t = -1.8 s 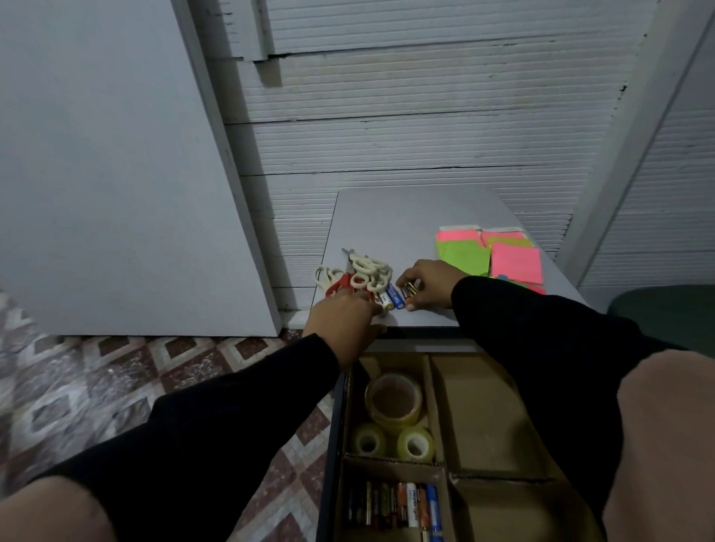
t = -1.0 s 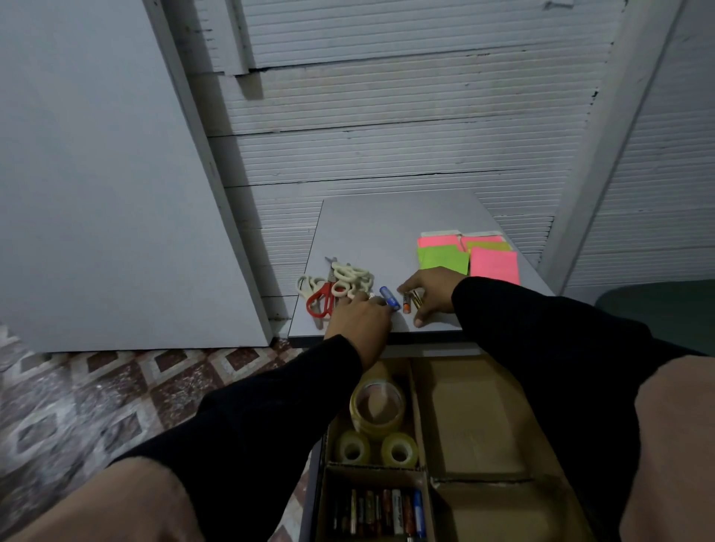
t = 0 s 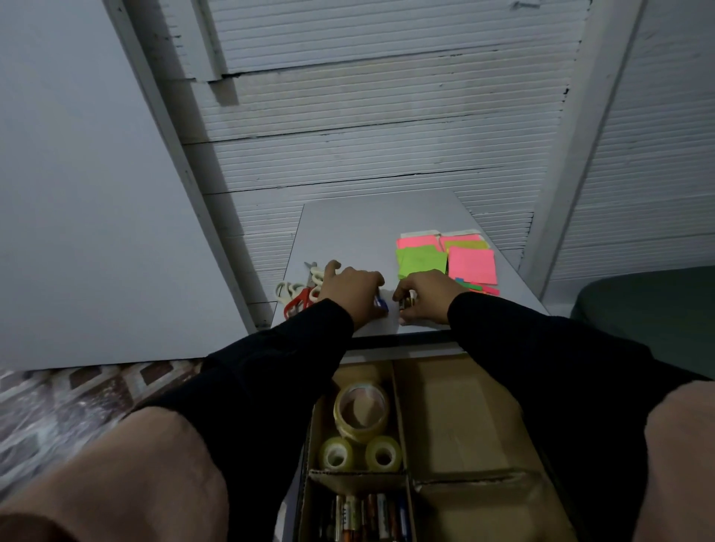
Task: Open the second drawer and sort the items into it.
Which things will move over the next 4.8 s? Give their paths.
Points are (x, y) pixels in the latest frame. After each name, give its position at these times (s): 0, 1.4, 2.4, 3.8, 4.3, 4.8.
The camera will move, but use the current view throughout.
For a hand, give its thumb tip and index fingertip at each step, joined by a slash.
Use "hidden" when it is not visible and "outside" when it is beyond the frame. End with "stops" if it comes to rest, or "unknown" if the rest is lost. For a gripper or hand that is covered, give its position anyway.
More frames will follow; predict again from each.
bunch of small batteries: (409, 298) (364, 537) outside outside stops
blue battery: (381, 303) (265, 514) (287, 530) hidden hidden hidden
left hand: (388, 306)/(381, 278) (278, 516)/(278, 460) (297, 534)/(303, 478) outside/(372, 534) outside/(365, 527) outside/(364, 532)
right hand: (399, 319)/(395, 297) outside/(366, 541) outside/(349, 535) (428, 494)/(405, 482) (436, 494)/(414, 486) (439, 489)/(422, 483)

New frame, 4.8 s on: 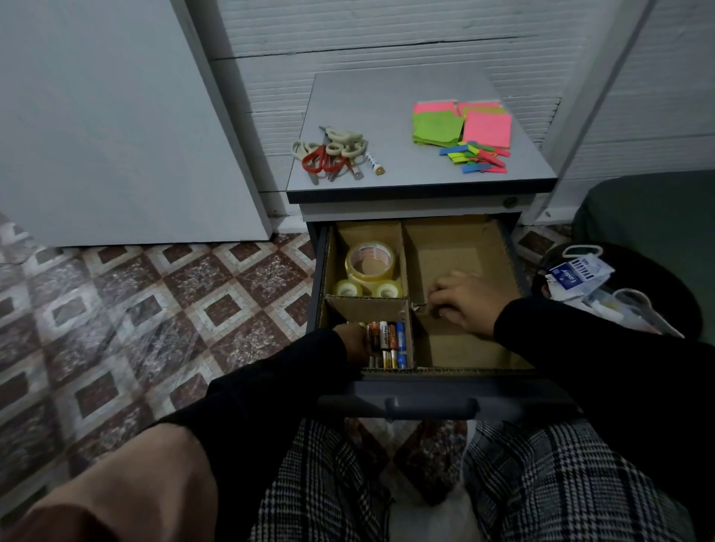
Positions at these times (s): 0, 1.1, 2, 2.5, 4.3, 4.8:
white battery: (374, 163) (374, 164) (408, 172) (395, 218) hidden hidden
dark gold battery: (356, 170) hidden hidden (357, 225) (354, 344) hidden
left hand: (371, 353)/(368, 345) (352, 183)/(358, 166) (376, 183)/(380, 174) (361, 246)/(366, 203) (345, 343)/(357, 323) unknown
right hand: (433, 305)/(419, 304) (390, 173)/(369, 159) (409, 181)/(403, 172) (395, 235)/(388, 207) (401, 315)/(381, 305) (452, 330)/(433, 321)

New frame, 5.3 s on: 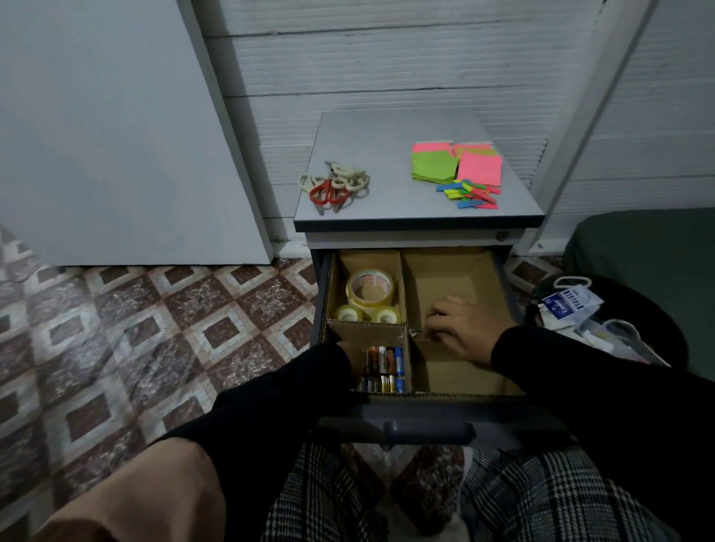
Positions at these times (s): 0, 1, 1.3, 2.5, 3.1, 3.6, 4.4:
small white-handled scissors: (349, 183) (349, 183) (354, 183) (376, 188) (425, 209) (458, 292) (423, 316)
white-handled scissors: (346, 172) (346, 172) (352, 177) (358, 169) (374, 218) (410, 300) (384, 298)
left hand: (354, 371)/(350, 366) (322, 180)/(323, 175) (339, 182)/(345, 165) (344, 162)/(350, 160) (368, 236)/(365, 231) (397, 312)/(400, 306) (370, 311)/(376, 299)
right hand: (434, 329)/(421, 325) (366, 180)/(362, 180) (356, 193)/(358, 187) (391, 192)/(390, 188) (445, 225)/(450, 213) (475, 299)/(476, 293) (434, 316)/(428, 310)

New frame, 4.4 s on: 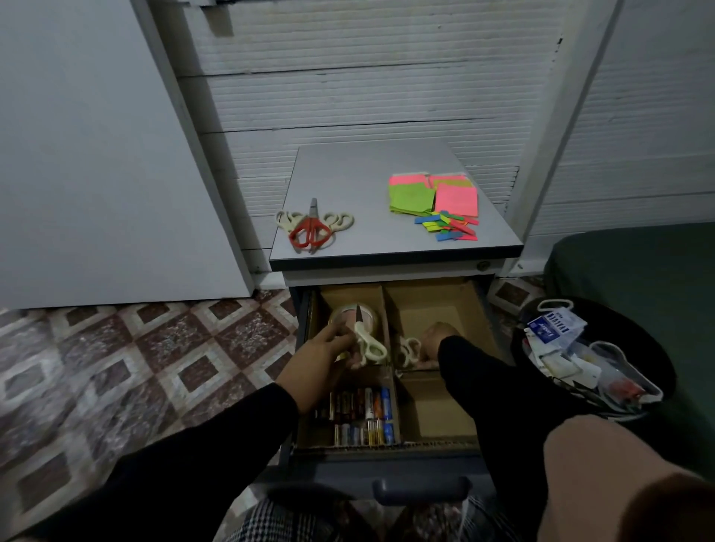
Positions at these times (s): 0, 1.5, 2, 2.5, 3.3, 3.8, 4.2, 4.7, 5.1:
white-handled scissors: (366, 339) (411, 315) (419, 316) (429, 333) (415, 347) stops
white-handled scissors: (334, 224) (334, 224) (334, 224) (334, 224) (334, 224) (334, 224) (334, 224) (343, 230) (366, 244)
red-handled scissors: (312, 229) (312, 229) (312, 229) (312, 229) (312, 229) (312, 229) (312, 225) (317, 223) (338, 230)
left hand: (352, 355)/(358, 340) (389, 314)/(400, 319) (386, 313)/(388, 319) (366, 354)/(369, 346) (362, 348)/(365, 342) (330, 285)/(331, 281) (314, 241)/(310, 218) (328, 233)/(311, 225) (335, 245)/(329, 241)
right hand: (420, 352)/(413, 345) (430, 325)/(422, 316) (437, 335)/(435, 322) (436, 346)/(438, 335) (429, 342)/(417, 338) (378, 268)/(367, 266) (355, 236)/(343, 231) (367, 237)/(350, 230) (387, 247)/(382, 247)

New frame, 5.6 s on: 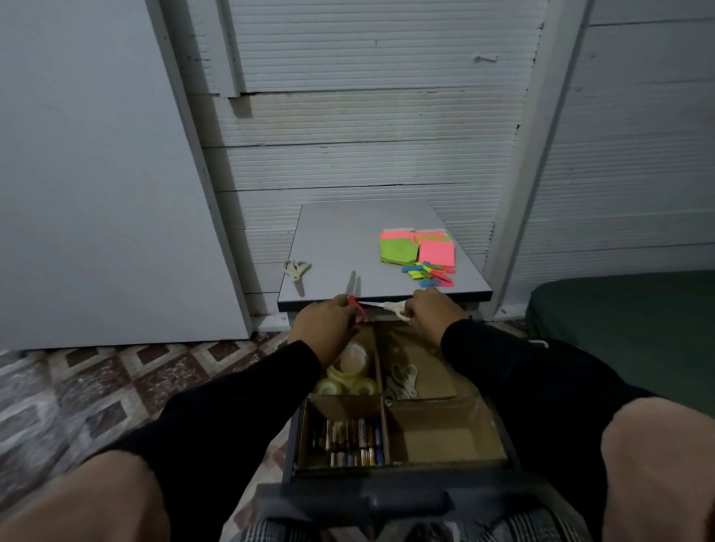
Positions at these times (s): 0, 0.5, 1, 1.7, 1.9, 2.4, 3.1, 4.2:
white-handled scissors: (394, 307) (423, 342) (430, 368) (427, 388) stops
red-handled scissors: (352, 303) (375, 357) (373, 375) (371, 368) (368, 365) (369, 366) (386, 357) (429, 358)
left hand: (363, 315)/(360, 304) (382, 385)/(384, 368) (379, 397)/(379, 381) (368, 409)/(362, 400) (365, 408)/(359, 396) (368, 396)/(362, 387) (355, 340)/(364, 347) (335, 376)/(340, 366)
right hand: (413, 310)/(410, 308) (442, 350)/(439, 348) (444, 368)/(445, 374) (434, 392)/(435, 400) (438, 390)/(442, 395) (436, 392)/(432, 385) (414, 358)/(406, 341) (443, 365)/(443, 371)

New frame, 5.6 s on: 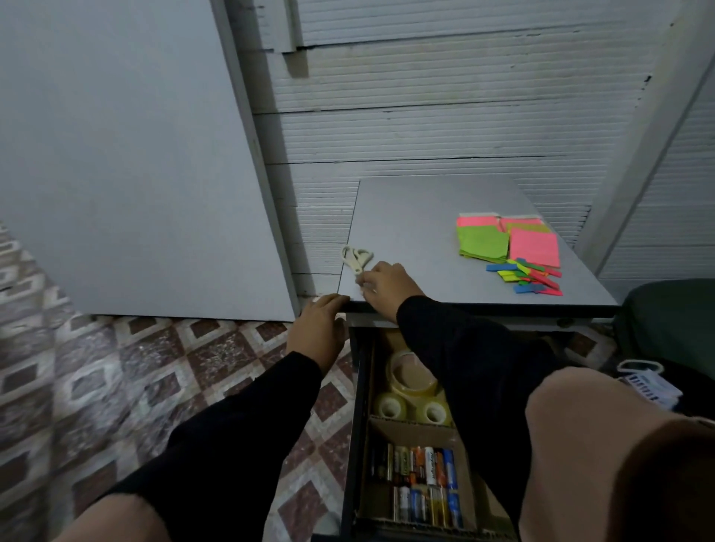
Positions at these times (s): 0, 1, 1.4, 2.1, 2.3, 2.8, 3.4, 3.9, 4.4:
cream-handled scissors: (357, 264) (442, 324) (499, 358) (486, 390) (484, 395) stops
left hand: (339, 314)/(347, 291) (437, 366)/(422, 312) (492, 405)/(483, 345) (472, 401)/(462, 352) (470, 402)/(460, 353) (475, 381)/(467, 345) (511, 287)/(508, 261) (477, 245)/(488, 222) (481, 252)/(489, 216)
right hand: (362, 284)/(359, 278) (487, 329)/(477, 329) (546, 368)/(538, 365) (521, 399)/(524, 397) (524, 402)/(525, 403) (520, 383)/(522, 393) (567, 290)/(555, 288) (540, 250)/(546, 228) (530, 259)/(536, 222)

